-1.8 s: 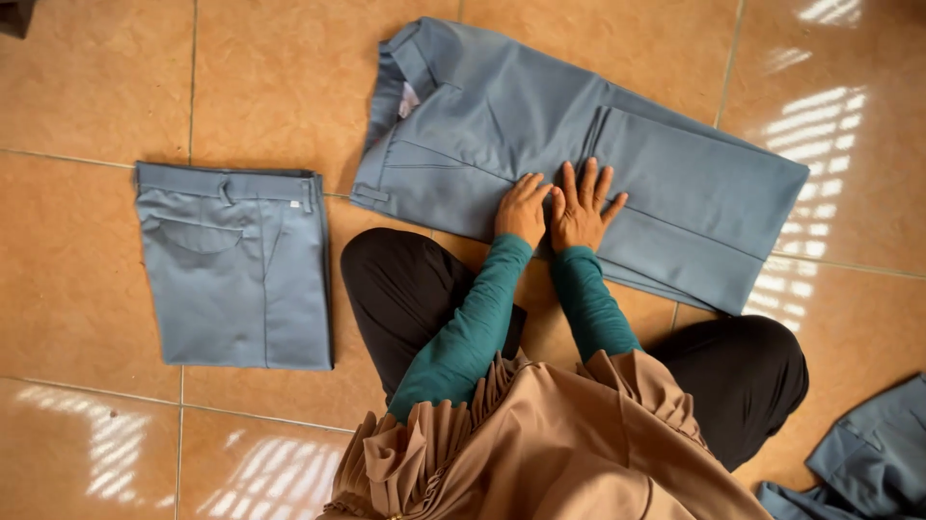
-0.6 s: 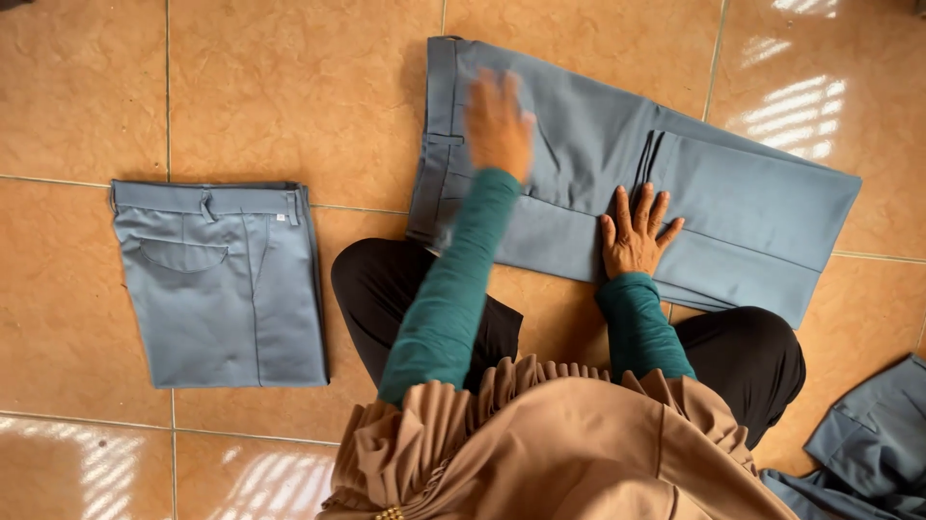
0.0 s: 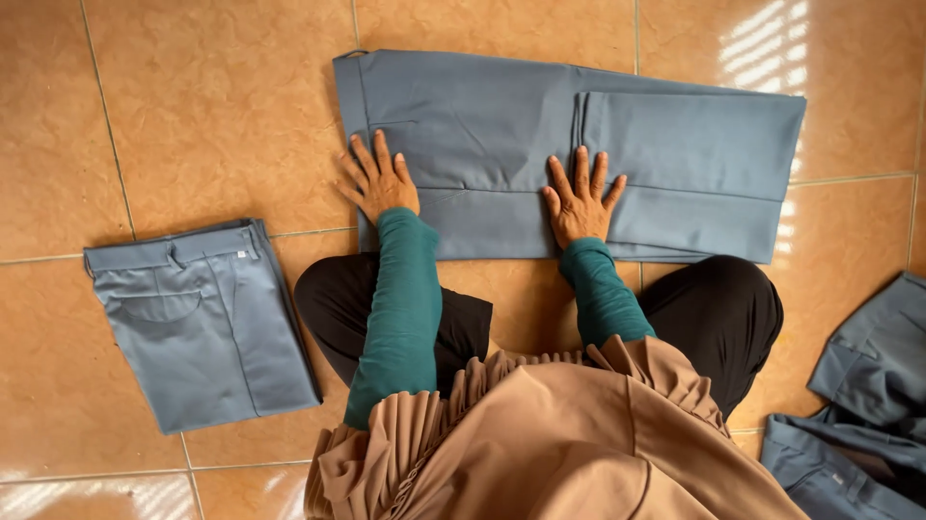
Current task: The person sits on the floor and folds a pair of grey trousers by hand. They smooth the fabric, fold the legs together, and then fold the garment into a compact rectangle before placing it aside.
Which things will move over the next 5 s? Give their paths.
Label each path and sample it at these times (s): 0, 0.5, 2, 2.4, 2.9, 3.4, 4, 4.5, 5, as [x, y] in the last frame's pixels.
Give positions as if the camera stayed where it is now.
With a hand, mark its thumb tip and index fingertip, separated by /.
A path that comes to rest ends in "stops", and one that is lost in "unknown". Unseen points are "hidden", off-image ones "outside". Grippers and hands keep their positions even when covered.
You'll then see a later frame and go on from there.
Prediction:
grey-blue trousers: [564, 159] [563, 159] [533, 149] [578, 194] [513, 166] [562, 165] [553, 169] stops
left hand: [399, 157]/[377, 133] [529, 197]/[529, 167] [574, 259]/[551, 206] [591, 277]/[595, 242] [593, 270]/[581, 272] [504, 218]/[510, 209] [456, 221]/[444, 206] [533, 206]/[530, 173] [529, 208]/[524, 176]
right hand: [544, 190]/[552, 159] [604, 190]/[623, 160] [762, 188]/[767, 193] [815, 200]/[834, 204] [533, 201]/[536, 183] [611, 225]/[598, 194] [605, 225]/[609, 189] [533, 204]/[536, 175] [572, 184]/[585, 153]

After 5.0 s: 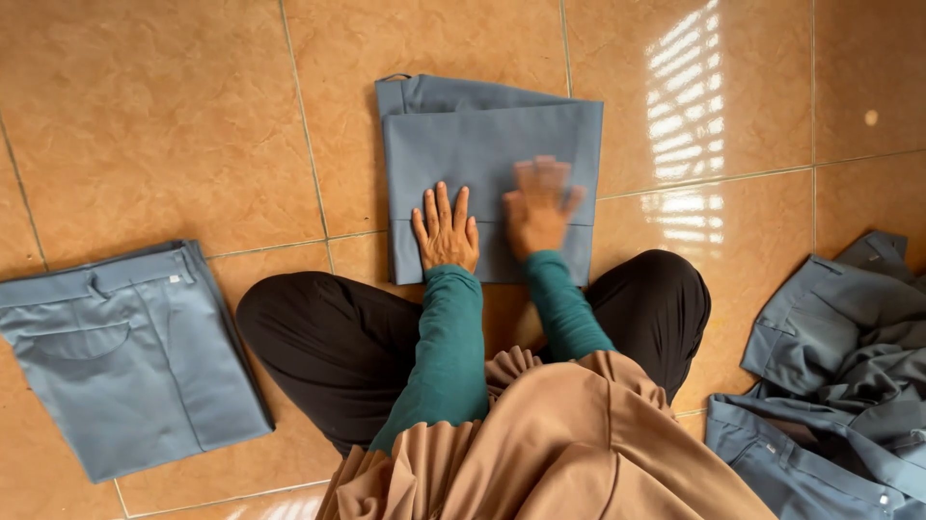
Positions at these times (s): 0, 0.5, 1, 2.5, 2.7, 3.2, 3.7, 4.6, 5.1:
grey-blue trousers: [492, 181] [486, 175] [486, 178] [493, 175] [488, 180] [465, 206] [439, 209] [493, 176] [490, 166]
left hand: [472, 218]/[464, 187] [466, 215]/[459, 184] [467, 217]/[462, 187] [410, 205]/[390, 183] [418, 224]/[374, 209] [412, 248]/[388, 237] [426, 206]/[374, 187] [412, 257]/[361, 257] [527, 238]/[528, 206]
right hand: [512, 193]/[521, 163] [575, 113]/[600, 88] [558, 180]/[571, 155] [537, 220]/[551, 192] [541, 213]/[551, 184] [526, 282]/[525, 226] [485, 291]/[493, 256] [549, 264]/[552, 240] [534, 203]/[548, 175]

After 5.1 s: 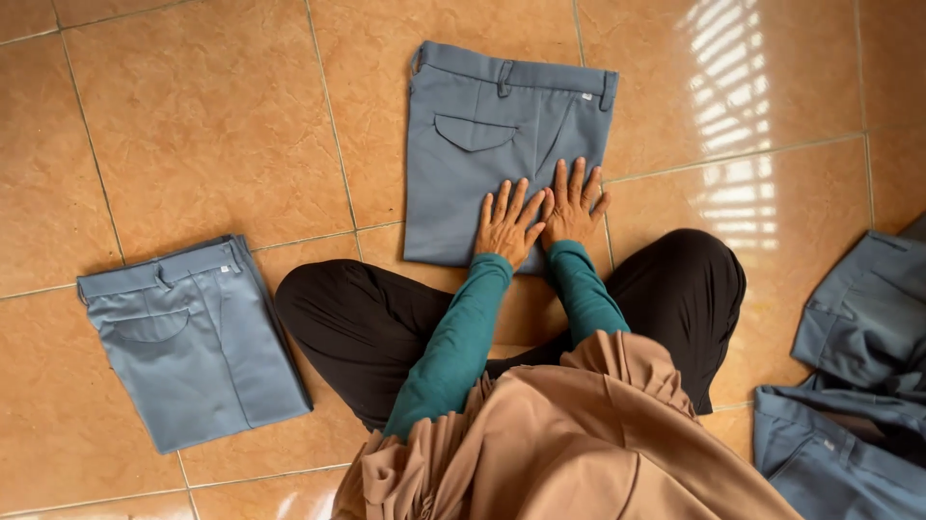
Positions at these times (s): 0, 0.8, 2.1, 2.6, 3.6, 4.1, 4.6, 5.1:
grey-blue trousers: [503, 156] [501, 156] [493, 152] [500, 155] [505, 160] [306, 179] [185, 341] [199, 332]
left hand: [543, 225]/[543, 193] [457, 116]/[450, 85] [536, 177]/[506, 147] [498, 185]/[478, 157] [434, 161]/[421, 165] [226, 182]/[203, 181] [128, 368]/[101, 382] [151, 371]/[128, 385]
right hand: [549, 190]/[562, 161] [544, 188]/[561, 161] [593, 44]/[609, 36] [628, 145]/[633, 133] [560, 172]/[575, 158] [333, 193]/[340, 163] [236, 340]/[240, 309] [257, 343]/[265, 306]

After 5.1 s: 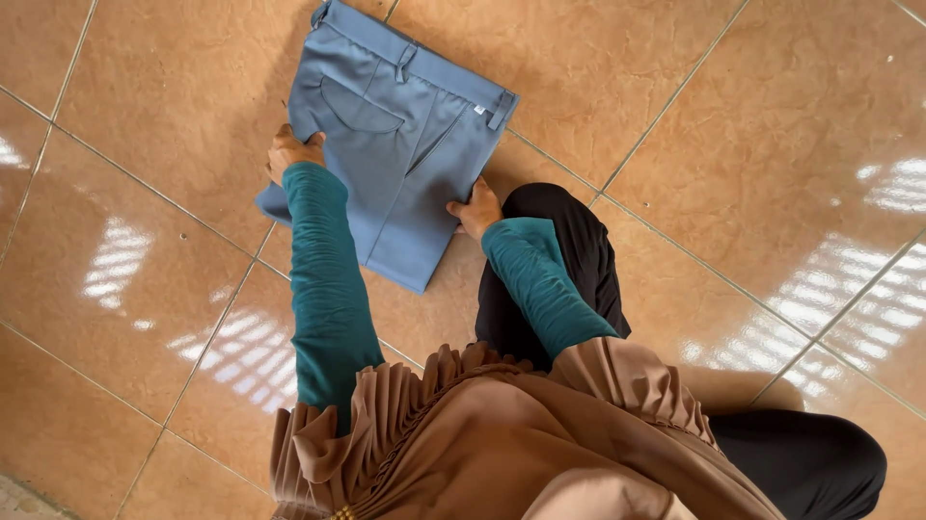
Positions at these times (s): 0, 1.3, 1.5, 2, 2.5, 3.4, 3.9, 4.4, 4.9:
left hand: [319, 136]/[287, 129] [439, 193]/[414, 166] [457, 174]/[432, 143] [662, 189]/[666, 146] [786, 272]/[802, 233] outside outside outside/[925, 519] outside
right hand: [446, 205]/[469, 176] [453, 196]/[461, 157] [470, 175]/[480, 133] [664, 189]/[712, 167] [796, 273]/[860, 268] outside outside outside outside

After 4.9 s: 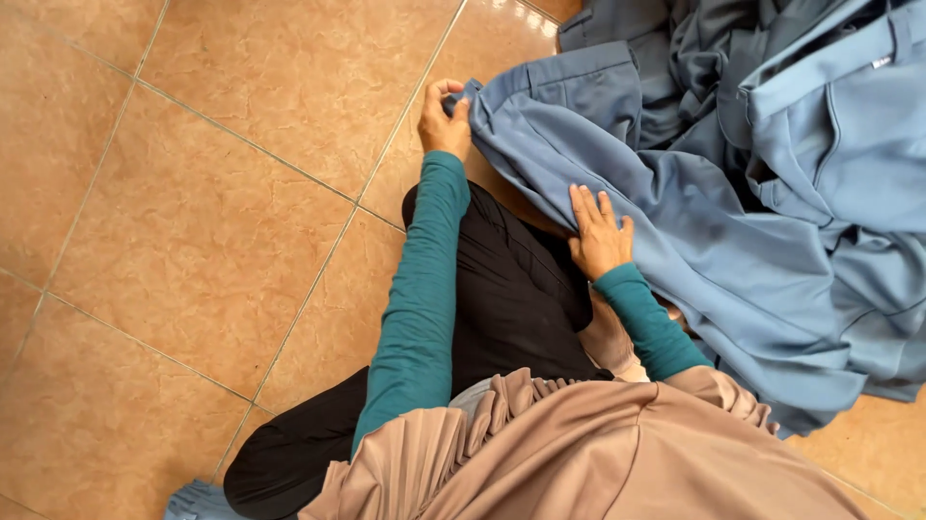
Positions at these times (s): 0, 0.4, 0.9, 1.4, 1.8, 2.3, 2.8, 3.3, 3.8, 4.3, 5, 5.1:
grey-blue trousers: [680, 238] [536, 110] [376, 149] [285, 238] [271, 261] [236, 298] [144, 397] [160, 388] [157, 387] [152, 380] [137, 401] [132, 404]
left hand: [463, 102]/[457, 90] [320, 148]/[317, 143] [196, 327]/[192, 324] [179, 420]/[165, 433] [261, 290]/[284, 287] [182, 392]/[196, 369] [221, 373]/[190, 375] [276, 324]/[270, 315] [295, 300]/[273, 290] [298, 300]/[281, 292] [263, 326]/[252, 332] [257, 330]/[246, 335]
right hand: [576, 240]/[572, 187] [483, 147]/[448, 124] [310, 236]/[280, 237] [342, 277]/[313, 278] [322, 286]/[300, 284] [358, 260]/[327, 252] [333, 204]/[303, 210] [358, 180]/[347, 178] [357, 179]/[353, 177] [308, 233]/[288, 237] [284, 269]/[280, 261] [294, 269]/[286, 262]

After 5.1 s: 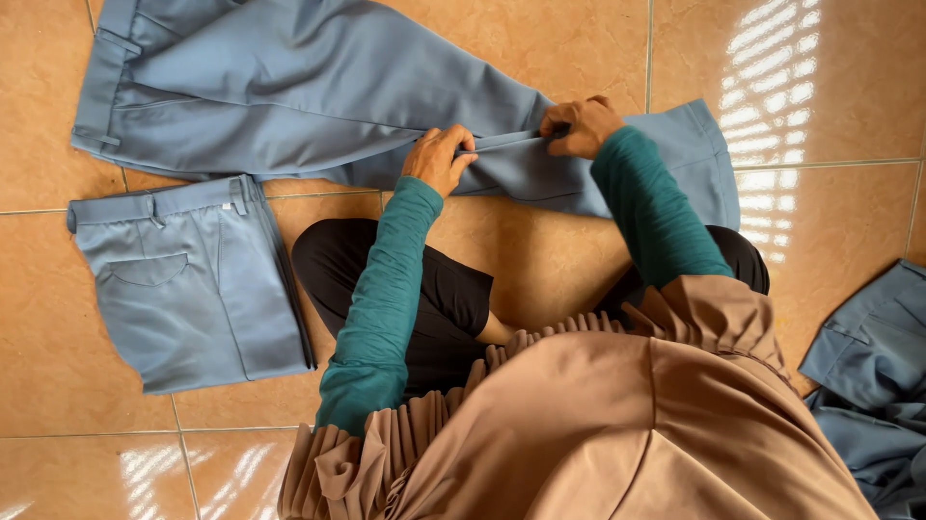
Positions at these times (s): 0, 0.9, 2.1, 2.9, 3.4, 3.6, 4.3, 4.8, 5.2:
grey-blue trousers: [383, 101] [424, 75] [376, 106] [377, 108] [384, 102] [383, 99] [384, 109] [435, 122] [533, 138]
left hand: [472, 156]/[466, 151] [378, 126]/[392, 123] [518, 195]/[529, 217] [395, 151]/[395, 158] [413, 148]/[400, 157] [417, 148]/[401, 155] [404, 172]/[350, 180] [525, 166]/[520, 145] [642, 181]/[642, 155]
right hand: [551, 154]/[547, 138] [725, 151]/[698, 146] [644, 172]/[660, 159] [624, 188]/[634, 167] [637, 183]/[647, 176] [636, 184]/[650, 178] [627, 187]/[652, 186] [761, 172]/[753, 162] [904, 179]/[905, 141]

